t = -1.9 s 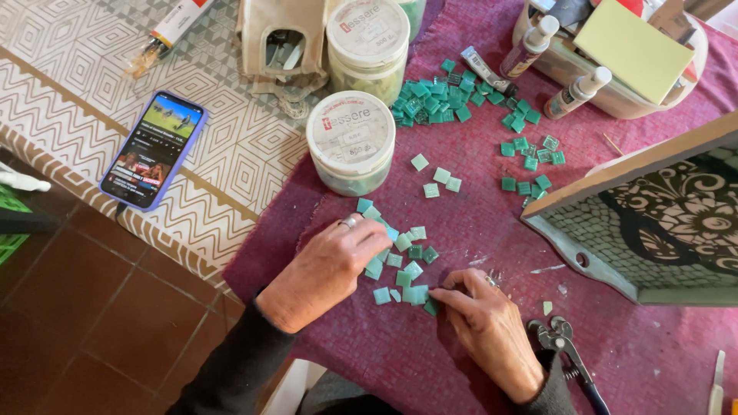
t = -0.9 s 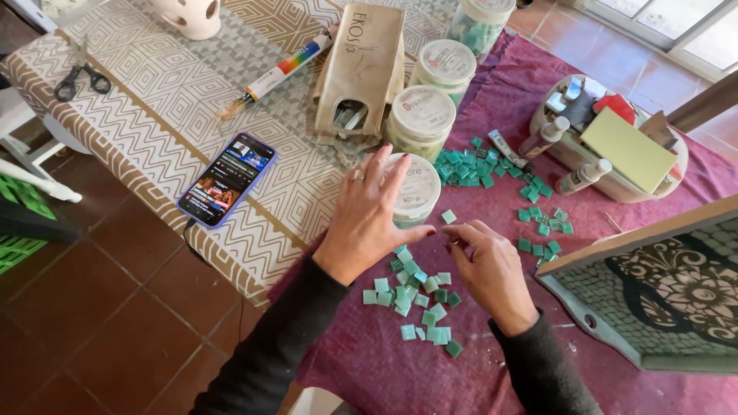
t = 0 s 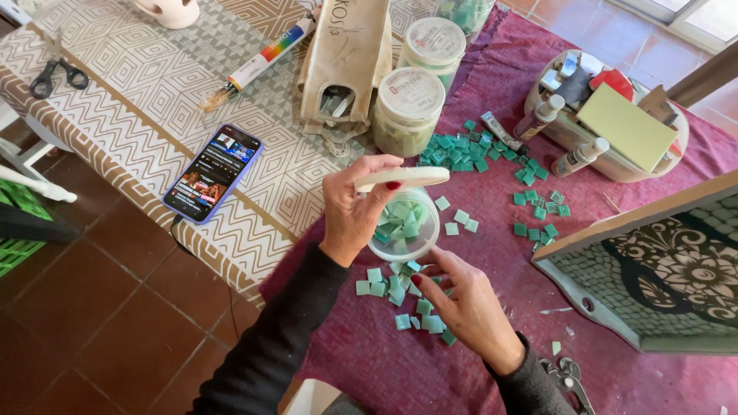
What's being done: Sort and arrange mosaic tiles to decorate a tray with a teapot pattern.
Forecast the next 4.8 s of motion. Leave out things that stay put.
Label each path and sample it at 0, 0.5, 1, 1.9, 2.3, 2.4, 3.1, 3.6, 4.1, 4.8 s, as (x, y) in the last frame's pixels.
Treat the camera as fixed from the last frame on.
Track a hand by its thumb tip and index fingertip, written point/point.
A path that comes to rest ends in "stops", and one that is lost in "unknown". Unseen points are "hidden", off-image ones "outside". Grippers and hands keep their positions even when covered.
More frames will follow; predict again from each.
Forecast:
clear plastic tile jar with white hinged lid: (402, 219) (405, 233) (386, 223) (376, 218) (358, 202) (356, 205) (359, 203) (363, 196) (353, 193) (353, 191)
heap of mixed green mosaic tiles: (404, 293) (404, 293) (404, 293) (404, 293) (388, 266) (392, 264) (397, 266) (397, 266) (390, 263) (377, 267)
left hand: (404, 183)/(401, 166) (390, 248)/(412, 207) (392, 273)/(371, 173) (396, 277)/(386, 219) (362, 219)/(334, 183) (352, 207)/(324, 179) (319, 156)/(325, 159) (320, 151)/(331, 174) (314, 167)/(319, 188) (368, 314)/(359, 291)
right hand: (419, 283)/(417, 252) (421, 271)/(411, 247) (399, 263)/(417, 204) (420, 277)/(417, 233) (377, 326)/(380, 299) (379, 324)/(382, 303) (460, 239)/(464, 232) (463, 223)/(464, 208) (388, 320)/(385, 298) (394, 277)/(384, 266)

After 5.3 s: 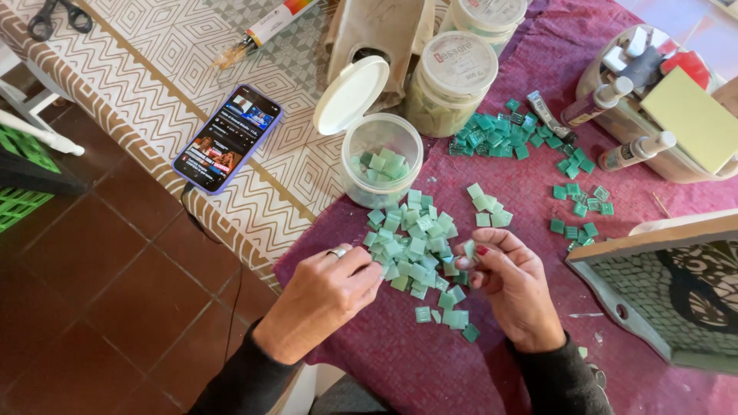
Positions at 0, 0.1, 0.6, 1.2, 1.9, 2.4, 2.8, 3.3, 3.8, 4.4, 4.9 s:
heap of mixed green mosaic tiles: (415, 249) (415, 249) (415, 249) (425, 259) (436, 265) (443, 258) (455, 273) (468, 277) (468, 277) (399, 258) (407, 256)
pale green square tile: (469, 249) (475, 246) (508, 200) hidden hidden hidden hidden hidden hidden hidden hidden
left hand: (372, 279)/(371, 279) (382, 267)/(387, 261) (464, 201)/(477, 205) (407, 241)/(424, 221) (412, 265)/(432, 241) (407, 267)/(415, 255) (426, 233)/(428, 233) (467, 218)/(475, 207) (419, 212)/(443, 190) (362, 284)/(373, 254) (379, 288)/(395, 263)
right hand: (484, 251)/(476, 238) (486, 254)/(479, 232) (514, 213)/(509, 203) (435, 270)/(428, 234) (442, 287)/(450, 258) (462, 268)/(461, 258) (449, 233)/(447, 222) (522, 220)/(518, 215) (507, 276)/(499, 257) (429, 319)/(431, 279) (435, 319)/(441, 306)

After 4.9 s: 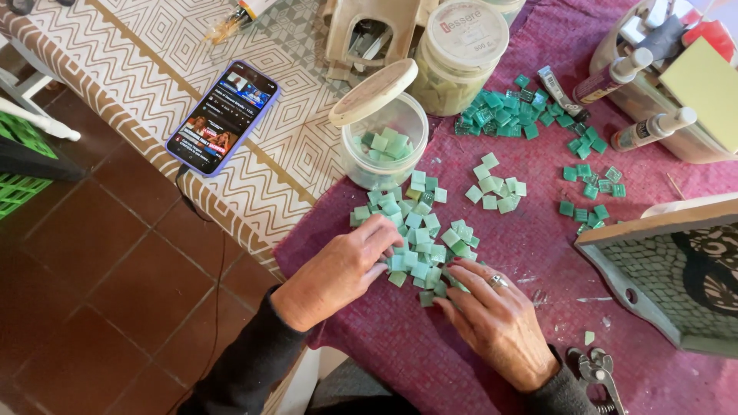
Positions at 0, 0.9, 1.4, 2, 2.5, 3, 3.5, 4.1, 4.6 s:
heap of mixed green mosaic tiles: (415, 239) (405, 223) (408, 232) (390, 232) (407, 240) (419, 240) (420, 244) (419, 241) (419, 238)
left hand: (383, 272)/(400, 246) (362, 232)/(373, 210) (384, 273)/(401, 258) (348, 219)/(361, 196) (374, 255)/(380, 235) (374, 247)/(392, 245) (384, 248)/(383, 241) (385, 271)/(392, 246) (386, 249)/(389, 243)
right hand: (440, 303)/(446, 289) (396, 303)/(390, 254) (424, 265)/(428, 253) (408, 270)/(407, 234) (414, 300)/(423, 242) (422, 324)/(421, 278) (428, 317)/(430, 268) (427, 315)/(425, 281) (416, 291)/(413, 276)

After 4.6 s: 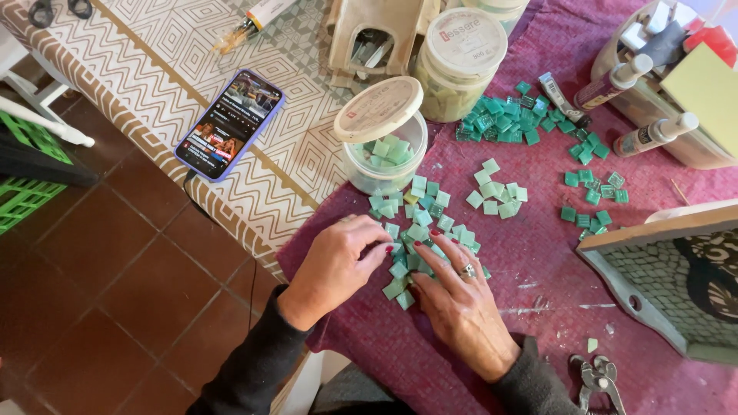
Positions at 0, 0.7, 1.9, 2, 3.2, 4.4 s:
heap of mixed green mosaic tiles: (417, 240) (451, 269) (451, 269) (451, 269) (442, 258) (436, 268)
left hand: (387, 252)/(389, 245) (420, 253)/(426, 242) (475, 202)/(510, 185) (469, 218)/(508, 202) (460, 299)/(458, 290) (469, 216)/(493, 207)
right hand: (417, 293)/(414, 278) (456, 263)/(441, 259) (525, 307)/(529, 278) (530, 316)/(532, 289) (465, 352)/(465, 334) (466, 273)/(458, 255)

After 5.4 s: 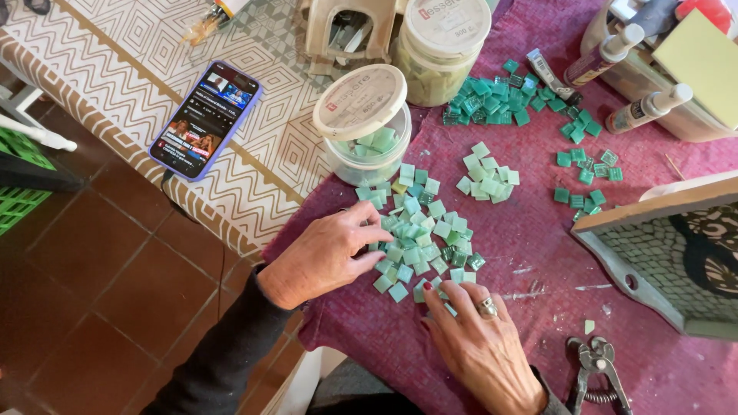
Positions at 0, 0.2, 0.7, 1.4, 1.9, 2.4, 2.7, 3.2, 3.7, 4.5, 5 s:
heap of mixed green mosaic tiles: (415, 236) (415, 236) (415, 236) (434, 257) (434, 257) (429, 260) (417, 244) (429, 262) (432, 272) (452, 277) (452, 277)
left hand: (379, 259)/(387, 244) (389, 265)/(390, 252) (393, 261)/(389, 246) (418, 219)/(416, 220) (485, 169)/(482, 183) (421, 241)/(437, 231) (403, 278)/(420, 255) (426, 224)/(441, 204) (430, 215)/(433, 212) (435, 228)/(452, 204) (505, 207)/(509, 202)
right hand: (430, 324)/(426, 289) (434, 323)/(430, 294) (451, 281)/(447, 265) (467, 255)/(468, 247) (524, 200)/(512, 190) (452, 281)/(452, 241) (426, 328)/(430, 272) (471, 236)/(471, 220) (469, 252)/(464, 241) (464, 243)/(471, 236) (520, 233)/(514, 220)

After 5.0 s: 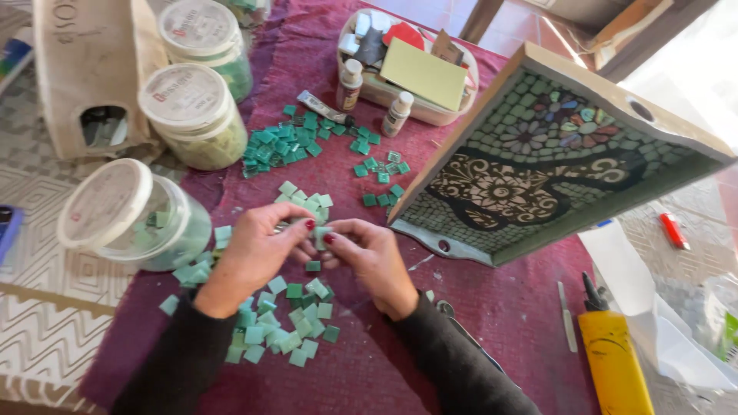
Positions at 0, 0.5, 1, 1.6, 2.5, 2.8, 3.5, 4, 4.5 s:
clear plastic tile jar with white hinged lid: (150, 224) (150, 224) (150, 224) (150, 224) (182, 236) (188, 239) (196, 237) (207, 223) (213, 227)
heap of mixed green mosaic tiles: (277, 314) (277, 314) (277, 314) (242, 272) (261, 312) stops
pale green square tile: (322, 236) (337, 231) (308, 192) hidden hidden hidden hidden hidden hidden
left hand: (308, 222)/(314, 216) (303, 229)/(313, 213) (292, 200)/(299, 180) (243, 302)/(260, 272) (157, 237)/(118, 196) (157, 236)/(134, 203) (101, 219)/(143, 212) (118, 210)/(162, 218) (235, 274)/(240, 247)
right hand: (332, 237)/(328, 228) (347, 236)/(343, 224) (319, 199)/(313, 187) (308, 268)/(297, 255) (250, 299)/(235, 282) (258, 299)/(243, 283) (254, 300)/(238, 285) (197, 239)/(193, 242) (231, 266)/(214, 244)

